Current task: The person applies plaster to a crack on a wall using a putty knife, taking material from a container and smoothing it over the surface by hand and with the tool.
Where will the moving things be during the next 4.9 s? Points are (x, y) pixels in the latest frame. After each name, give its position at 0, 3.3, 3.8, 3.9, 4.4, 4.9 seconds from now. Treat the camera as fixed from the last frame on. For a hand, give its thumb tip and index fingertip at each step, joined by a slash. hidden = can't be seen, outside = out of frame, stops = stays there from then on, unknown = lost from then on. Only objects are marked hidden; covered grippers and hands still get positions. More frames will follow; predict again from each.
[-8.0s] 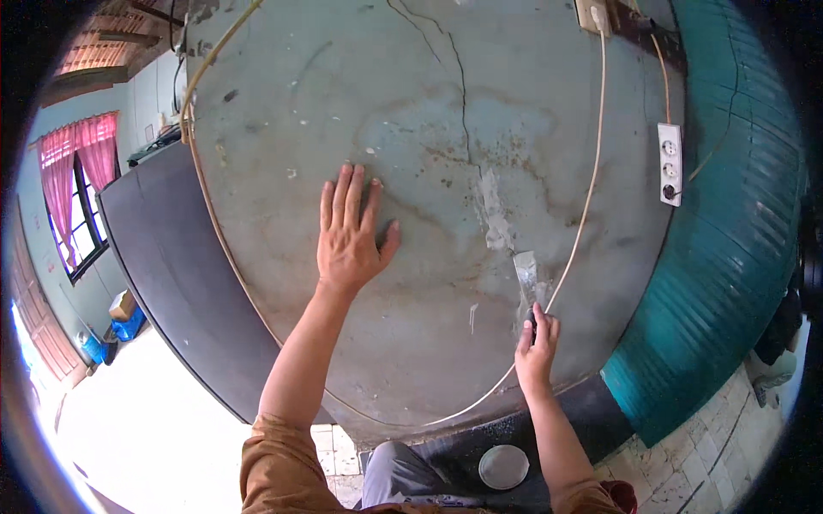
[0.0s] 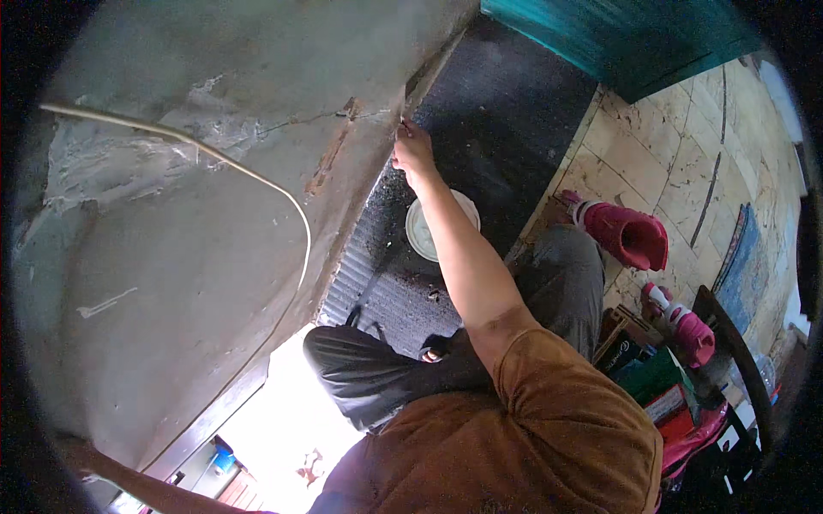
putty knife with black handle: (403, 116) (436, 111) (583, 46) (583, 78) (502, 204) (497, 217)
right hand: (402, 125)/(398, 127) (421, 127)/(421, 134) (602, 67)/(620, 65) (605, 100)/(623, 103) (515, 207)/(520, 206) (512, 215)/(518, 214)

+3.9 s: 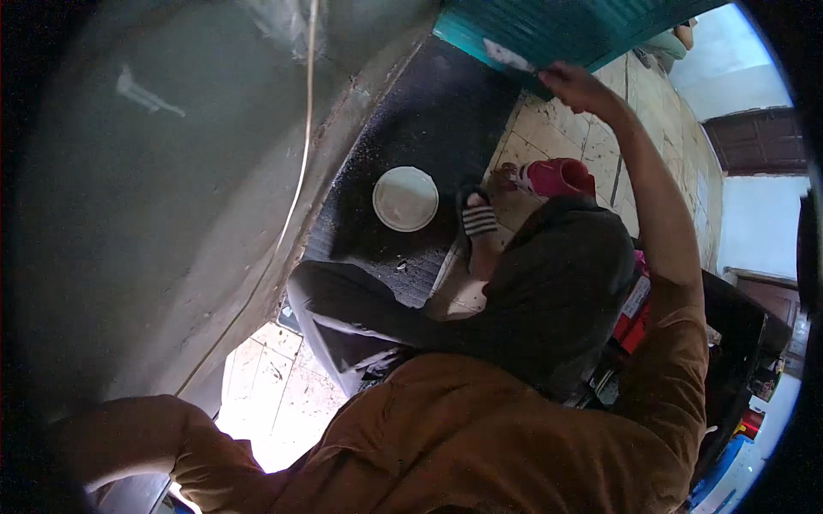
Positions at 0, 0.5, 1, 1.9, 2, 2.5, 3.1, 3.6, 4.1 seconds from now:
putty knife with black handle: (522, 64) (455, 175) (448, 192) (444, 189) (444, 186) (438, 164) (427, 152) (422, 164) (426, 162)
round white plaster container: (405, 199) (405, 199) (405, 199) (401, 190) (403, 185) (410, 164) (419, 176) (419, 180) (410, 162)
right hand: (538, 73)/(547, 79) (467, 175)/(469, 176) (461, 188)/(465, 188) (456, 184)/(458, 186) (460, 181)/(462, 180) (459, 157)/(457, 155) (441, 134)/(440, 134) (433, 148)/(431, 146) (439, 149)/(437, 147)

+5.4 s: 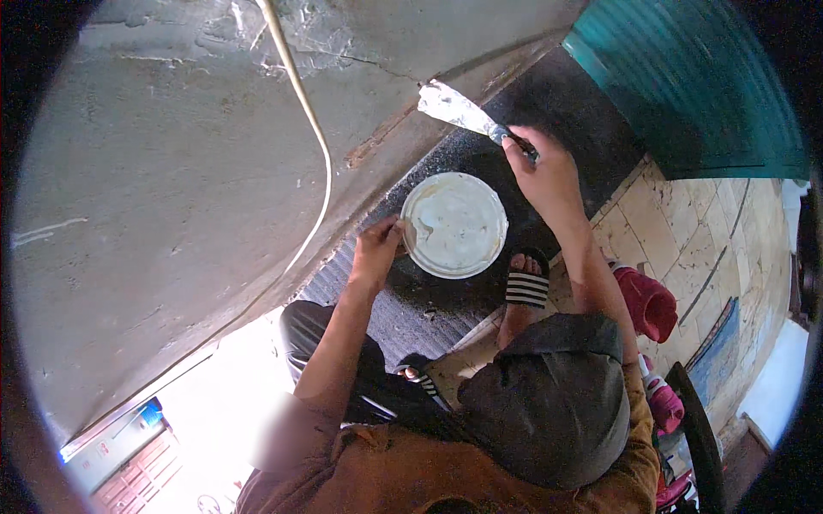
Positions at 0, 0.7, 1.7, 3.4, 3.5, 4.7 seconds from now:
putty knife with black handle: (478, 121) (459, 123) (385, 133) (405, 132) (410, 132) (463, 119)
round white plaster container: (454, 225) (461, 243) (453, 244) (446, 254) (449, 255) (452, 258)
left hand: (402, 223)/(407, 218) (409, 240)/(413, 233) (398, 250)/(400, 246) (392, 262)/(397, 257) (392, 262)/(396, 257) (405, 251)/(409, 244)
right hand: (508, 142)/(517, 130) (464, 136)/(471, 143) (361, 156)/(386, 132) (372, 158)/(395, 143) (371, 159)/(394, 144) (471, 117)/(471, 124)

